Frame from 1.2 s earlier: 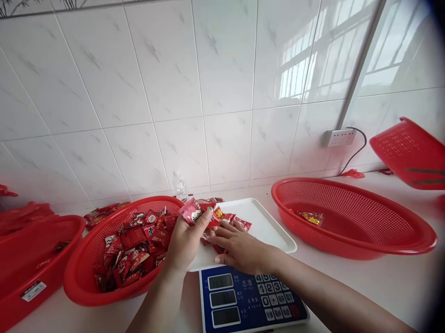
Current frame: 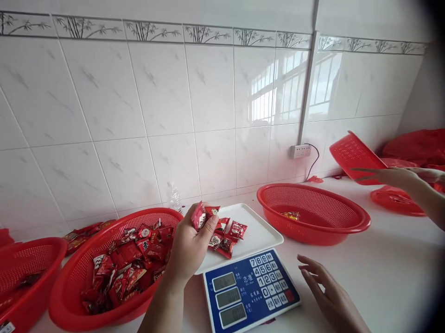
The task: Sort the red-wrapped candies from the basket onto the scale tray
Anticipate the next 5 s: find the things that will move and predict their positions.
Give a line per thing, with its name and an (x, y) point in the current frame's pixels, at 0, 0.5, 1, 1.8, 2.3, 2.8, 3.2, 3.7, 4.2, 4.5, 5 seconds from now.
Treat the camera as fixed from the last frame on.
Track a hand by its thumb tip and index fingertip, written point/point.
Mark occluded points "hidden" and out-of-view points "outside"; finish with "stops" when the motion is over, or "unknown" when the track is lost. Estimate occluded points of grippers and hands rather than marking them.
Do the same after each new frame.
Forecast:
maroon and pink candy packet: (199, 216) (210, 219) (201, 213) (192, 211) (200, 213) (213, 218) (216, 219) (219, 223) (219, 224) (221, 226) (208, 215)
left hand: (217, 215)/(217, 214) (230, 216)/(230, 216) (219, 211)/(218, 209) (209, 207)/(209, 207) (214, 210)/(214, 209) (228, 217)/(225, 216) (230, 218)/(231, 220) (234, 219)/(236, 227) (235, 220)/(236, 231) (236, 221)/(236, 232) (219, 211)/(222, 215)
right hand: (302, 269)/(296, 258) (304, 261)/(300, 254) (306, 264)/(300, 258) (220, 229)/(216, 221) (222, 231)/(214, 225) (230, 215)/(227, 222) (234, 209)/(239, 221) (239, 213)/(244, 233) (239, 220)/(240, 233) (239, 224)/(241, 235) (238, 213)/(236, 215)

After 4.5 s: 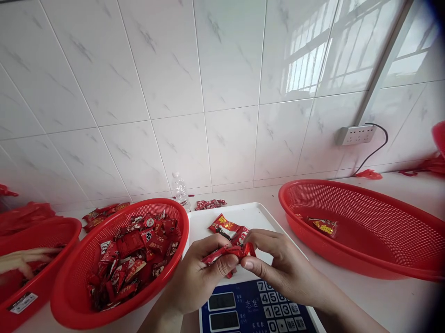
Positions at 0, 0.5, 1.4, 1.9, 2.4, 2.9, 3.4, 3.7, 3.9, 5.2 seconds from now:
maroon and pink candy packet: (216, 254) (200, 234) (202, 235) (202, 235) (206, 237) (226, 247) (222, 243) (250, 225) (278, 203) (295, 202)
small red candy: (242, 251) (242, 232) (245, 237) (241, 234) (237, 232) (242, 248) (242, 247) (267, 223) (302, 206) (326, 206)
red and yellow candy: (225, 227) (225, 227) (225, 227) (225, 227) (225, 227) (225, 227) (225, 227) (228, 227) (230, 227) (145, 196)
left hand: (237, 253)/(236, 266) (216, 231)/(220, 234) (215, 230)/(219, 231) (217, 231)/(220, 232) (221, 233)/(224, 232) (240, 250)/(249, 253) (235, 243)/(230, 215) (242, 252)/(239, 217) (255, 271)/(246, 231) (152, 199)/(145, 194)
right hand: (241, 261)/(243, 272) (243, 235)/(241, 233) (247, 235)/(238, 233) (232, 240)/(230, 243) (237, 233)/(242, 236) (239, 262)/(233, 247) (233, 262)/(226, 247) (256, 228)/(247, 226) (290, 207)/(277, 206) (311, 207)/(298, 208)

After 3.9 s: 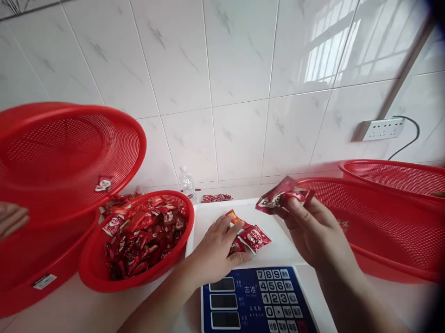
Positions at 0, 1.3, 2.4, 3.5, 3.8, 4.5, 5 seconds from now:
maroon and pink candy packet: (278, 195) (294, 194) (284, 200) (247, 254) (247, 254) (247, 254) (239, 245)
small red candy: (300, 197) (321, 196) (311, 202) (226, 220) stops
red and yellow candy: (233, 219) (155, 188) hidden hidden hidden hidden hidden
red candy with white print: (254, 239) (254, 239) (263, 243) hidden hidden hidden hidden
red candy with round emblem: hidden hidden hidden hidden hidden (207, 246) (225, 259)
pinkish red candy packet: hidden hidden hidden hidden hidden (213, 229) (228, 230)
left hand: (254, 258)/(248, 223) (160, 189)/(154, 185) (258, 245)/(265, 241) (184, 240)/(189, 220) (186, 223)/(185, 225) (213, 231)/(214, 212) (220, 235)/(220, 220)
right hand: (289, 199)/(277, 198) (309, 198)/(297, 200) (298, 204)/(289, 207) (245, 229)/(237, 209) (244, 232)/(236, 213) (249, 238)/(239, 222) (246, 246)/(232, 240)

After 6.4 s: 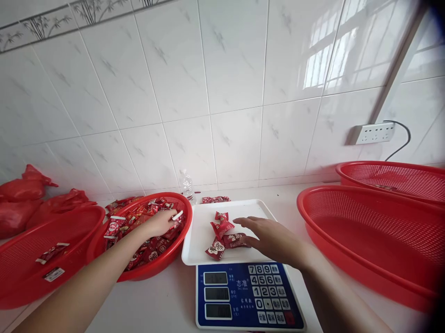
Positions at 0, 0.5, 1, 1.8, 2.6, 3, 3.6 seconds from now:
small red candy: (222, 216) (222, 216) (222, 216) (222, 216) (222, 216) (223, 220) (224, 225)
red candy with round emblem: (216, 249) (216, 249) (214, 248) (243, 205) hidden hidden hidden
pinkish red candy packet: (222, 228) (222, 228) (205, 231) (200, 227) (200, 227) (193, 228) (212, 224)
left hand: (177, 222)/(179, 222) (223, 242)/(220, 221) (185, 254)/(188, 237) (184, 257)/(188, 245) (183, 256)/(188, 244) (182, 255)/(189, 246) (184, 255)/(191, 247)
right hand: (243, 236)/(233, 224) (240, 238)/(230, 226) (210, 265)/(205, 231) (245, 205)/(244, 202) (231, 244)/(228, 217) (199, 233)/(198, 217) (219, 229)/(221, 227)

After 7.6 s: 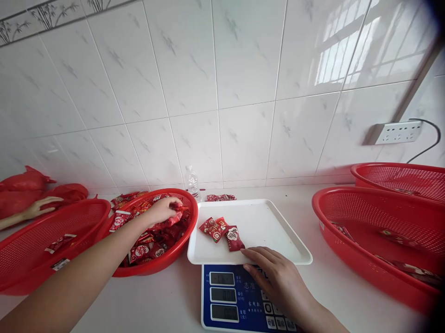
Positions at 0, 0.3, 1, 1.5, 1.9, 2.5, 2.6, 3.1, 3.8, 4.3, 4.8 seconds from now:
dark red candy with white emblem: (234, 239) (234, 239) (234, 239) (234, 239) (234, 239) (246, 238) (248, 239) (247, 236) stops
small orange-red candy: (175, 205) (212, 209) (239, 210) (242, 214) stops
large red and gold candy packet: (169, 218) (206, 225) (223, 243) (223, 243) (223, 243) (226, 248) (230, 245) (231, 244) (233, 243) (229, 242) (225, 243)
left hand: (176, 215)/(184, 207) (206, 205)/(207, 198) (230, 215)/(233, 215) (227, 209)/(227, 200) (250, 232)/(249, 210) (239, 234)/(233, 210) (238, 226)/(233, 210) (241, 210)/(244, 208) (237, 215)/(241, 212) (218, 263)/(224, 248) (229, 274)/(234, 264)
right hand: (248, 261)/(241, 253) (248, 261)/(240, 253) (248, 260)/(240, 253) (248, 262)/(240, 254) (247, 261)/(239, 254) (245, 265)/(239, 248) (247, 263)/(241, 249) (247, 261)/(241, 243) (248, 260)/(241, 244) (246, 262)/(239, 245) (246, 262)/(238, 246)

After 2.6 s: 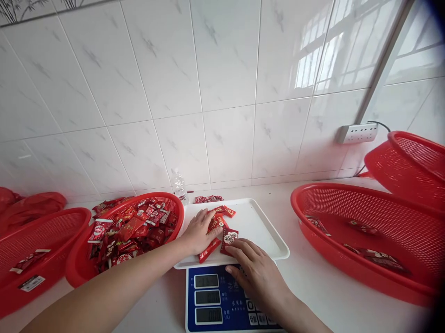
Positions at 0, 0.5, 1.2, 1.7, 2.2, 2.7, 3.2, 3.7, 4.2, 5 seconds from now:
large red and gold candy packet: (210, 247) (210, 246) (210, 245) (207, 245) (205, 245) (205, 239) (203, 236) (205, 240) (202, 239) (201, 238)
left hand: (222, 227)/(218, 212) (224, 211)/(228, 209) (219, 217)/(224, 213) (200, 266)/(206, 251) (211, 276)/(216, 266) (221, 288)/(221, 255) (215, 274)/(215, 253) (212, 271)/(216, 257) (206, 263)/(210, 260) (205, 262)/(209, 253)
right hand: (229, 263)/(224, 250) (229, 261)/(223, 244) (229, 261)/(224, 245) (228, 262)/(221, 246) (228, 263)/(221, 247) (229, 265)/(223, 242) (230, 264)/(224, 244) (231, 267)/(225, 249) (234, 258)/(232, 246) (237, 254)/(229, 253)

